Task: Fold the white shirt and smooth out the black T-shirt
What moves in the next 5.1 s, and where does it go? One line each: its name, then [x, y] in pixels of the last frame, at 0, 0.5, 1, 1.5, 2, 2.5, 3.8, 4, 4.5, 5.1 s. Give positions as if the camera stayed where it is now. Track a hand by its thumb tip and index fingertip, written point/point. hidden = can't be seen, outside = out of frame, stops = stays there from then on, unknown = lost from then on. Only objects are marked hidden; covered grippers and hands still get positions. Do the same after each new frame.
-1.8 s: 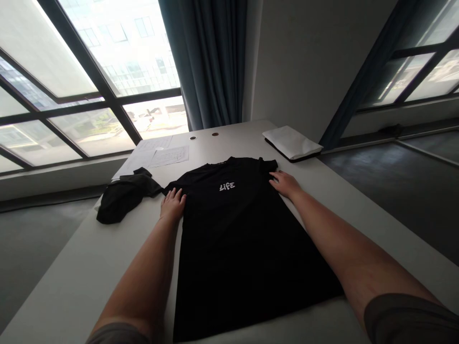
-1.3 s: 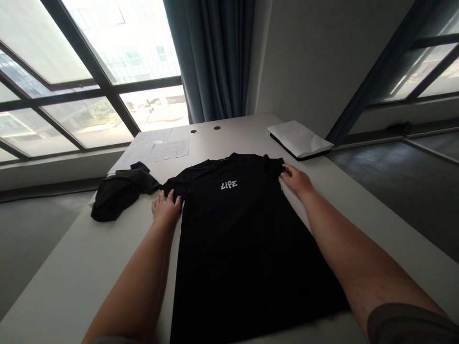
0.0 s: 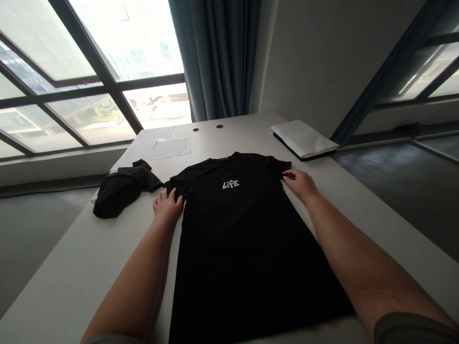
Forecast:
left hand: [181, 196]/[174, 189] [181, 196]/[174, 189] [181, 196]/[174, 189] [181, 196]/[174, 189] [174, 196]/[171, 193] [171, 190]/[170, 187] [200, 191]/[202, 184] [205, 194]/[205, 184] [190, 208]/[187, 196] [197, 231]/[197, 213]
right hand: [284, 177]/[283, 174] [290, 173]/[290, 167] [288, 174]/[286, 174] [289, 178]/[289, 176] [284, 177]/[285, 175] stops

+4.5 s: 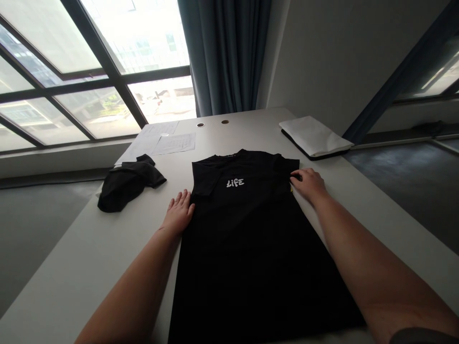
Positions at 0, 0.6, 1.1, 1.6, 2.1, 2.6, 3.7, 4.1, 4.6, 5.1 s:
left hand: [192, 205]/[189, 193] [199, 229]/[199, 211] [191, 254]/[195, 229] [202, 254]/[208, 232] [183, 227]/[187, 216] [182, 211]/[185, 205] [182, 211]/[186, 207] stops
right hand: [291, 178]/[291, 175] [291, 179]/[291, 176] [277, 209]/[270, 197] [289, 239]/[280, 218] [304, 176]/[309, 178] [309, 166]/[310, 167] [298, 180]/[303, 168] [272, 192]/[259, 177] [276, 190]/[275, 190] [268, 193]/[260, 182]

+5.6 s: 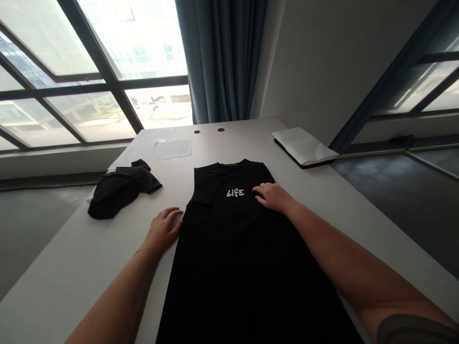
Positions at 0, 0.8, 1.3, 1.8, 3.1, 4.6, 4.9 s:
black T-shirt with white lettering: [241, 247] [242, 243] [242, 241] [243, 242] [239, 235] stops
left hand: [180, 220]/[183, 214] [181, 222]/[184, 215] [180, 222]/[184, 215] [180, 222]/[184, 215] [181, 222]/[184, 215] [212, 177]/[203, 170] [212, 175]/[202, 170]
right hand: [256, 196]/[252, 190] [254, 177]/[246, 175] [254, 173]/[255, 168] [258, 171]/[255, 170] [275, 190]/[276, 183] [245, 180]/[249, 172] [253, 171]/[259, 164]

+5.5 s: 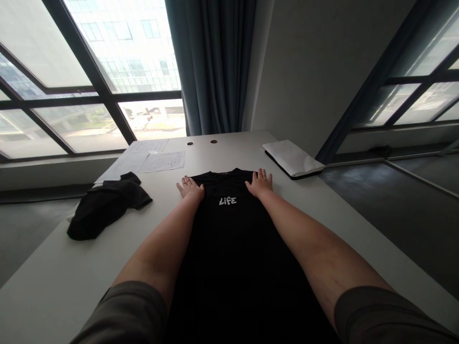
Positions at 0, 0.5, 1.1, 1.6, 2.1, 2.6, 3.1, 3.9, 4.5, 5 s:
left hand: [203, 184]/[192, 177] [216, 191]/[206, 183] [203, 264]/[206, 240] [187, 287]/[190, 258] [180, 296]/[182, 268] [174, 309]/[180, 282] [173, 306]/[180, 284] [255, 250]/[257, 232] [248, 251]/[243, 229] [227, 252]/[223, 233]
right hand: [246, 181]/[255, 172] [240, 181]/[251, 175] [215, 181]/[220, 174] [223, 211]/[227, 198] [275, 280]/[267, 252] [254, 271]/[249, 245] [237, 267]/[237, 241] [269, 309]/[272, 272] [255, 249]/[251, 232] [241, 253]/[239, 229]

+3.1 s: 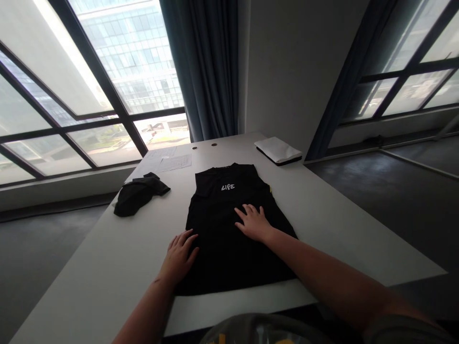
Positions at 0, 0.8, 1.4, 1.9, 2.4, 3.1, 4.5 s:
left hand: [195, 246]/[197, 235] [249, 212]/[250, 202] [244, 214]/[240, 202] [229, 216]/[226, 205] [232, 210]/[230, 212] [242, 217]/[235, 202] [205, 233]/[200, 220]
right hand: [236, 222]/[236, 208] [259, 245]/[261, 225] [249, 210]/[246, 202] [239, 216]/[237, 203] [247, 252]/[234, 236] [257, 236]/[251, 226] [218, 225]/[213, 212]

